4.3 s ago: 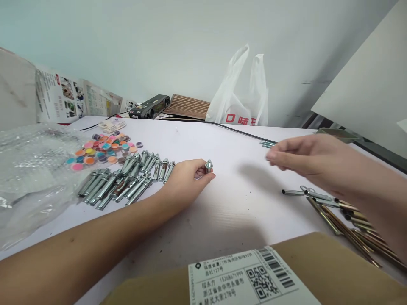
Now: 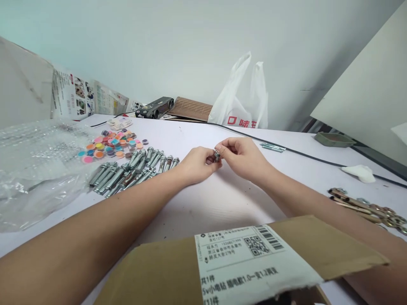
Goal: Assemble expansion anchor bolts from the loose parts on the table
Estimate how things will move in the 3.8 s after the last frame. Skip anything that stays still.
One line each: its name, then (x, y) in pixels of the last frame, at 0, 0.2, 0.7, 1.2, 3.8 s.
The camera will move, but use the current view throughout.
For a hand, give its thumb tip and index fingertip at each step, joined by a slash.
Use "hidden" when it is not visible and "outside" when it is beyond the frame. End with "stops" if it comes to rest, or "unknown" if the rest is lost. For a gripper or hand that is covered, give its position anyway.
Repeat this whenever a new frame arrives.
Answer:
right hand: (218, 147)/(217, 155) (218, 149)/(214, 151) (228, 142)/(225, 156) (234, 138)/(233, 161) (218, 157)/(213, 152)

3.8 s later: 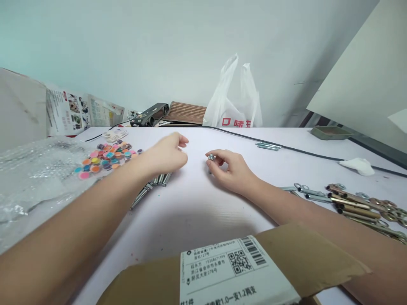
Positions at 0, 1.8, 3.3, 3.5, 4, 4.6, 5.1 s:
silver anchor sleeve: (312, 192) hidden (217, 159) (211, 154) (196, 151) (208, 151) (213, 157)
silver threaded bolt: hidden hidden (261, 144) (258, 143) (217, 170) (216, 173) (213, 171)

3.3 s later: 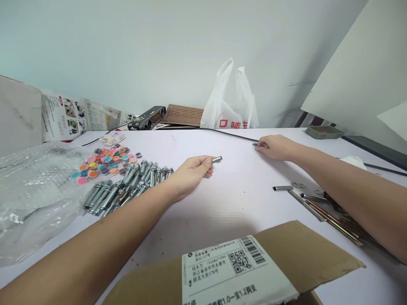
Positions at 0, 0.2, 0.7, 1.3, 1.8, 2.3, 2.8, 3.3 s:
silver anchor sleeve: (216, 160) (210, 155) (195, 153) (207, 152) (211, 158) (216, 169) (211, 169) (211, 168)
silver threaded bolt: (258, 145) (256, 143) (216, 171) (215, 175) (212, 172) (215, 169) (211, 169) (211, 168)
left hand: (214, 159)/(220, 164) (210, 156)/(213, 163) (204, 151)/(206, 155) (213, 156)/(214, 160) (215, 163)/(214, 162) (216, 175)/(215, 174) (213, 176)/(212, 175) (213, 176)/(212, 175)
right hand: (256, 150)/(261, 151) (253, 144)/(257, 147) (215, 163)/(213, 167) (215, 170)/(208, 171) (214, 170)/(208, 167) unknown

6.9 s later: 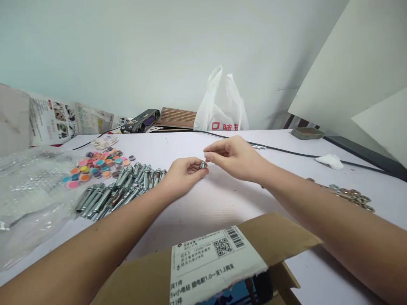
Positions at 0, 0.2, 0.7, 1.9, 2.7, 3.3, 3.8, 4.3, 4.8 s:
silver anchor sleeve: (202, 167) hidden hidden hidden hidden (189, 164) hidden hidden hidden
silver threaded bolt: (203, 165) (203, 165) (203, 165) (203, 168) (203, 170) (189, 163) hidden hidden hidden
silver flat washer: (203, 165) (203, 165) (203, 165) (204, 169) (203, 170) (191, 156) hidden hidden hidden
silver hex nut: (206, 155) (200, 160) (204, 163) (204, 167) (204, 169) (192, 153) hidden hidden hidden
left hand: (211, 170)/(209, 168) (210, 170)/(209, 170) (211, 175)/(207, 173) (208, 179)/(208, 173) (208, 179)/(207, 173) (195, 169)/(192, 158) (150, 179)/(136, 181) (181, 164)/(176, 165) (213, 183)/(208, 189)
right hand: (209, 158)/(205, 160) (203, 161)/(197, 164) (203, 168)/(203, 166) (212, 154)/(225, 173) (214, 158)/(223, 176) (220, 149)/(225, 166) (221, 147)/(225, 162) (261, 150)/(277, 159) (274, 183)/(271, 176)

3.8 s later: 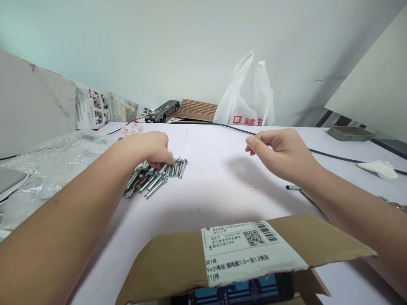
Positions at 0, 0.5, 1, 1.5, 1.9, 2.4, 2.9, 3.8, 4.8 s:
silver anchor sleeve: (293, 187) (293, 187) (300, 184) (298, 141) (287, 140) (288, 142) (284, 157) (242, 154) (232, 150)
silver threaded bolt: hidden (279, 140) (279, 140) (279, 140) (275, 142) (276, 141) (274, 157) (230, 156) (218, 157)
silver threaded bolt: hidden (278, 143) (278, 143) (278, 143) (278, 143) (276, 143) (278, 159) hidden hidden
left hand: (172, 167)/(161, 167) (202, 155)/(197, 156) (233, 177)/(227, 183) (232, 177)/(226, 182) (232, 178)/(226, 183) (231, 178)/(225, 183) (231, 178)/(225, 183) (236, 155)/(236, 154) (229, 162)/(224, 164)
right hand: (247, 141)/(249, 157) (293, 148)/(309, 159) (302, 185)/(298, 178) (294, 146)/(292, 144) (277, 146)/(283, 143) (279, 146)/(280, 146) (282, 161)/(282, 161) (238, 167)/(247, 168) (226, 160)/(221, 159)

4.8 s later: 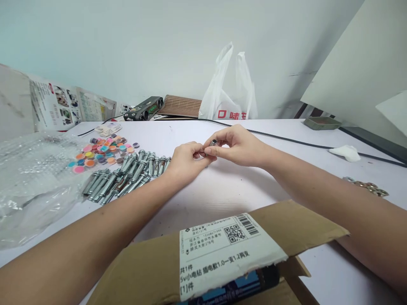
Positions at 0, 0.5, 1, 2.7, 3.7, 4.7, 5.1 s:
silver anchor sleeve: (214, 143) (206, 155) stops
silver anchor sleeve: (308, 183) (308, 183) (308, 183) (308, 183) (310, 181) (307, 174) (307, 174)
right hand: (210, 155)/(205, 154) (264, 109)/(260, 113) unknown

